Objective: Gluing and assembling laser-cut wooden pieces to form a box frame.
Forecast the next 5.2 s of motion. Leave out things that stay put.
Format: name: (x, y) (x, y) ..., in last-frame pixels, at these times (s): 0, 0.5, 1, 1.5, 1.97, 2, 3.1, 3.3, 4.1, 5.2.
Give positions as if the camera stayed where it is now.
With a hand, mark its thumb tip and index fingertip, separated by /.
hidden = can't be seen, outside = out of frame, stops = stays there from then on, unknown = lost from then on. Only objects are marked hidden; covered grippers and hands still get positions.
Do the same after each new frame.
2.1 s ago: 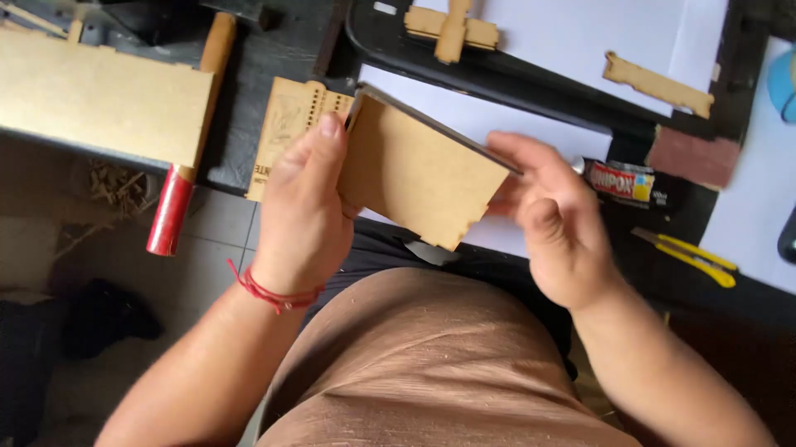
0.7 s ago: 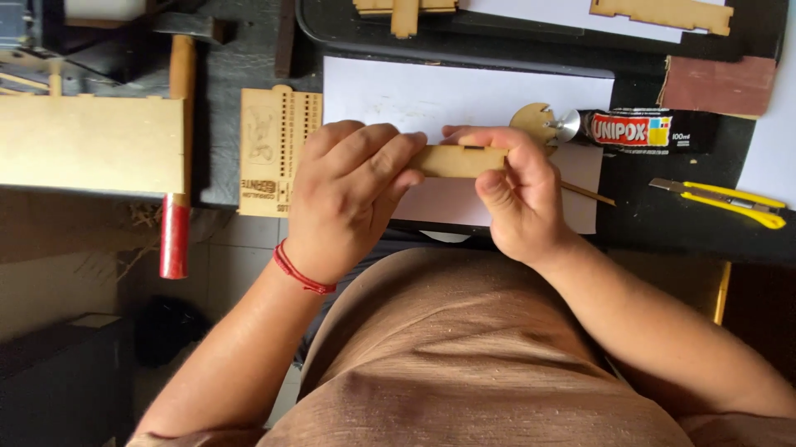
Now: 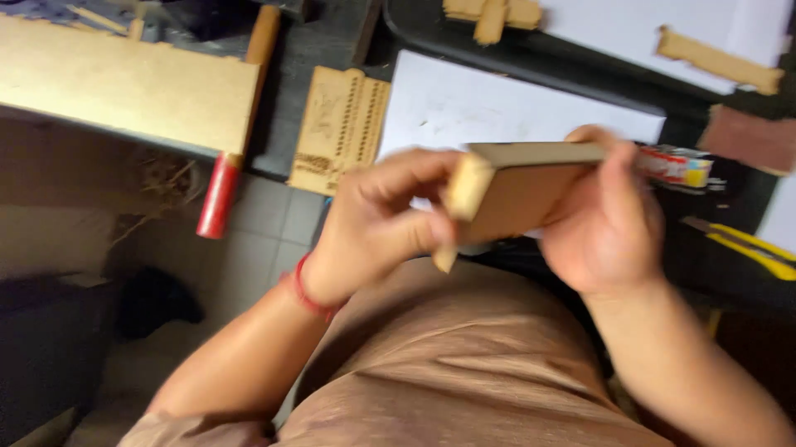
partly assembled wooden box frame: (516, 192) (566, 247) (557, 254) (509, 242) (467, 255) (469, 255) (551, 204) (488, 179) (496, 160) (500, 162)
left hand: (458, 228)/(466, 167) (524, 286)/(544, 186) (494, 404)/(521, 148) (489, 383)/(518, 153) (391, 197)/(507, 173) (389, 195)/(503, 170) (471, 218)/(477, 187) (450, 171)/(462, 157) (471, 139)/(496, 106) (458, 288)/(444, 281)
right hand: (625, 152)/(575, 141) (567, 175)/(543, 183) (552, 194)/(521, 201) (554, 226)/(523, 213) (549, 283)/(507, 321) (547, 285)/(509, 320) (493, 248)/(481, 259) (533, 227)/(526, 209) (539, 179)/(561, 152) (736, 103)/(748, 60)

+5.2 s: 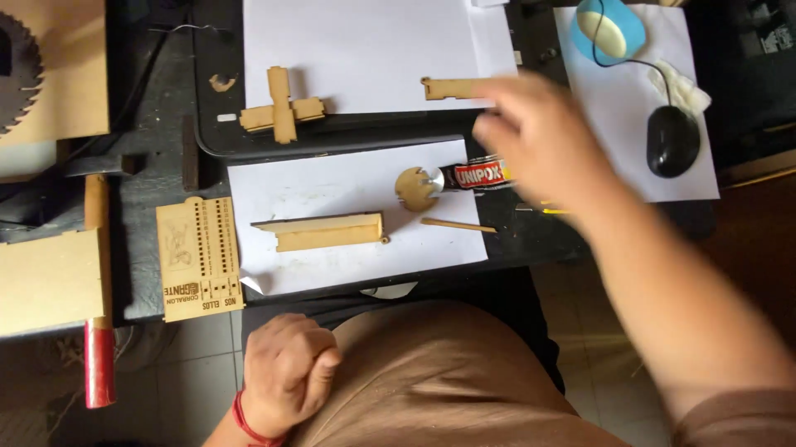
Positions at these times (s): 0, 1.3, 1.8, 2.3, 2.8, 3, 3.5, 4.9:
partly assembled wooden box frame: (323, 231) (323, 231) (323, 231) (323, 231) (323, 231) (319, 224) (337, 178) (329, 173)
narrow wooden side strip with eyelet: (458, 88) (366, 258) (355, 269) (363, 288) (440, 328) (437, 335) (417, 288) (376, 270)
left hand: (332, 355)/(329, 351) (320, 300)/(306, 268) (258, 298)/(279, 264) (268, 289)/(276, 335) (308, 234)/(295, 191) (286, 214)/(283, 205) (305, 168)/(302, 162) (364, 280)/(353, 265)
right hand: (481, 122)/(473, 91) (427, 254)/(426, 232) (434, 269)/(439, 255) (444, 266)/(445, 293) (484, 331)/(486, 318) (480, 323)/(479, 321) (465, 287)/(456, 277) (447, 268)/(441, 257)

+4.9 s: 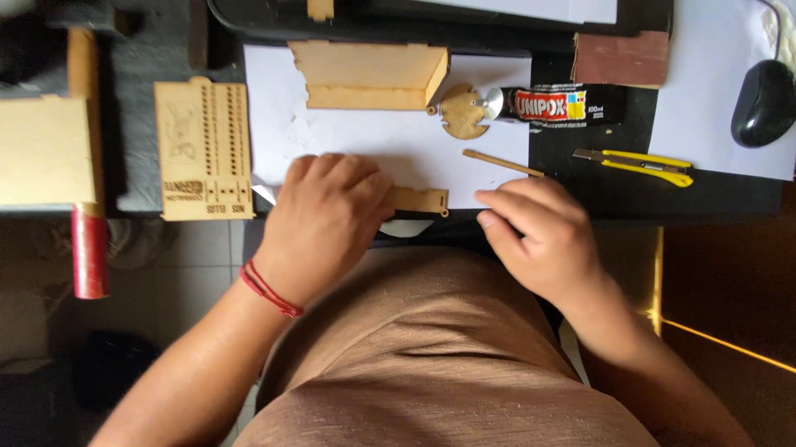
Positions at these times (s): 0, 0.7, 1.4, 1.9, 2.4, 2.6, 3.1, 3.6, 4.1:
partly assembled wooden box frame: (369, 76) (369, 76) (369, 76) (369, 76) (369, 76) (369, 76) (369, 76) (369, 76) (349, 71)
narrow wooden side strip with eyelet: (404, 200) (442, 253) (429, 304) (370, 248) (431, 174) (423, 179) (412, 185) (319, 196) (225, 258)
thin wooden glue stick: (502, 163) (502, 163) (502, 163) (502, 163) (490, 154) (495, 155) (484, 143) (434, 8) (353, 40)
left hand: (388, 209)/(379, 191) (432, 274)/(441, 256) (430, 310)/(432, 302) (371, 250)/(374, 243) (420, 193)/(420, 178) (415, 200)/(418, 184) (408, 205)/(396, 215) (320, 212)/(325, 215) (230, 273)/(236, 263)
right hand: (485, 210)/(480, 196) (473, 233)/(477, 190) (462, 272)/(455, 245) (540, 132)/(533, 92) (508, 157)/(501, 154) (517, 159)/(509, 153) (500, 171)/(493, 150) (408, 33)/(458, 32) (367, 42)/(374, 64)

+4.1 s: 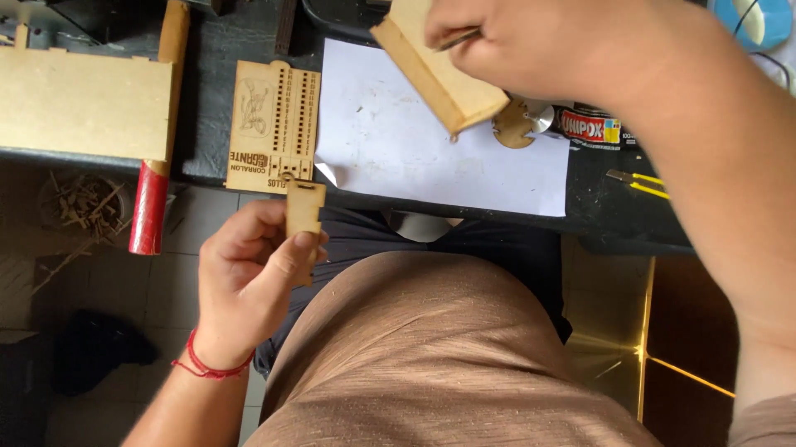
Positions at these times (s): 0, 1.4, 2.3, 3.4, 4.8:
partly assembled wooden box frame: (438, 68) (467, 155) stops
narrow wooden side strip with eyelet: (302, 223) (396, 247) (526, 228) (546, 173) (550, 178)
engraved wooden panel with rows of holes: (274, 127) (274, 127) (274, 127) (289, 244) (342, 83)
thin wooden glue stick: (459, 38) hidden (558, 231) hidden (566, 190)
left hand: (308, 237)/(310, 230) (405, 256)/(374, 263) (299, 161)/(279, 105) (267, 198)/(230, 148) (286, 65)/(283, 64)
right hand: (467, 43)/(466, 64) (480, 218)/(522, 211) (556, 197)/(516, 201) (519, 178)/(522, 161) (523, 171)/(528, 166)

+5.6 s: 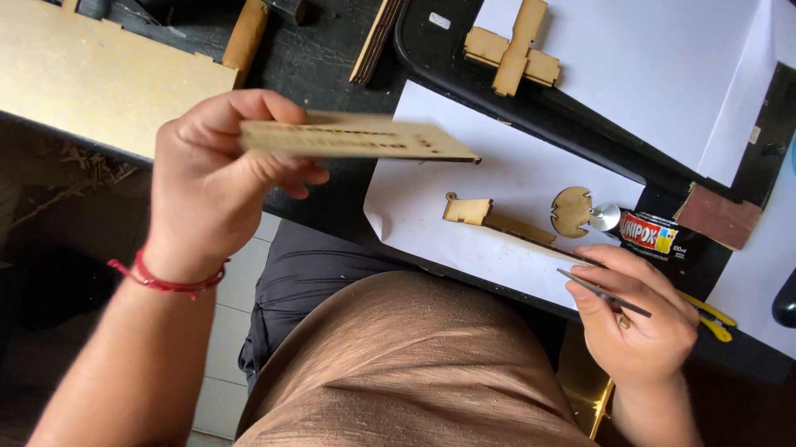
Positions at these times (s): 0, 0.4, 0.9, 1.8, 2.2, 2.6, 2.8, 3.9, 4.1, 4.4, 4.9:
narrow wooden side strip with eyelet: (604, 293) (610, 296) (612, 295) (608, 294) (600, 297) (594, 297) (594, 297) (592, 299) (589, 300) stops
engraved wooden panel with rows of holes: (361, 139) (419, 144) (411, 150) (454, 162) (467, 184) (482, 189) (468, 188) hidden hidden hidden hidden
left hand: (304, 148)/(302, 125) (364, 117)/(363, 144) (367, 123)/(362, 150) (445, 162)/(431, 123) (441, 158)/(447, 172) (469, 184)/(496, 167) (481, 189)/(511, 193) (518, 206)/(489, 219) (519, 210)/(484, 222) (520, 215)/(492, 216) (547, 206)/(529, 184)

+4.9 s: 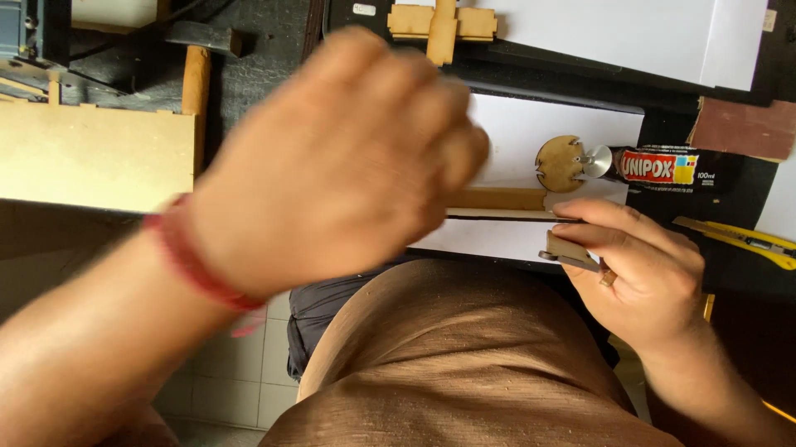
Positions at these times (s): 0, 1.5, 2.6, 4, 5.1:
narrow wooden side strip with eyelet: (571, 251) (601, 270) (514, 379) (532, 266) (496, 258)
engraved wooden panel with rows of holes: hidden (403, 175) (347, 195) stops
thin wooden glue stick: (607, 276) hidden (579, 409) (690, 280) hidden
left hand: (462, 172)/(448, 153) (393, 189)/(399, 145) (481, 365)/(505, 351) (430, 255)/(422, 226) (442, 331)/(459, 309)
right hand: (548, 237)/(560, 232) (570, 238)/(579, 235) (540, 338)/(535, 342) (626, 253)/(603, 271) (573, 297)/(575, 297)

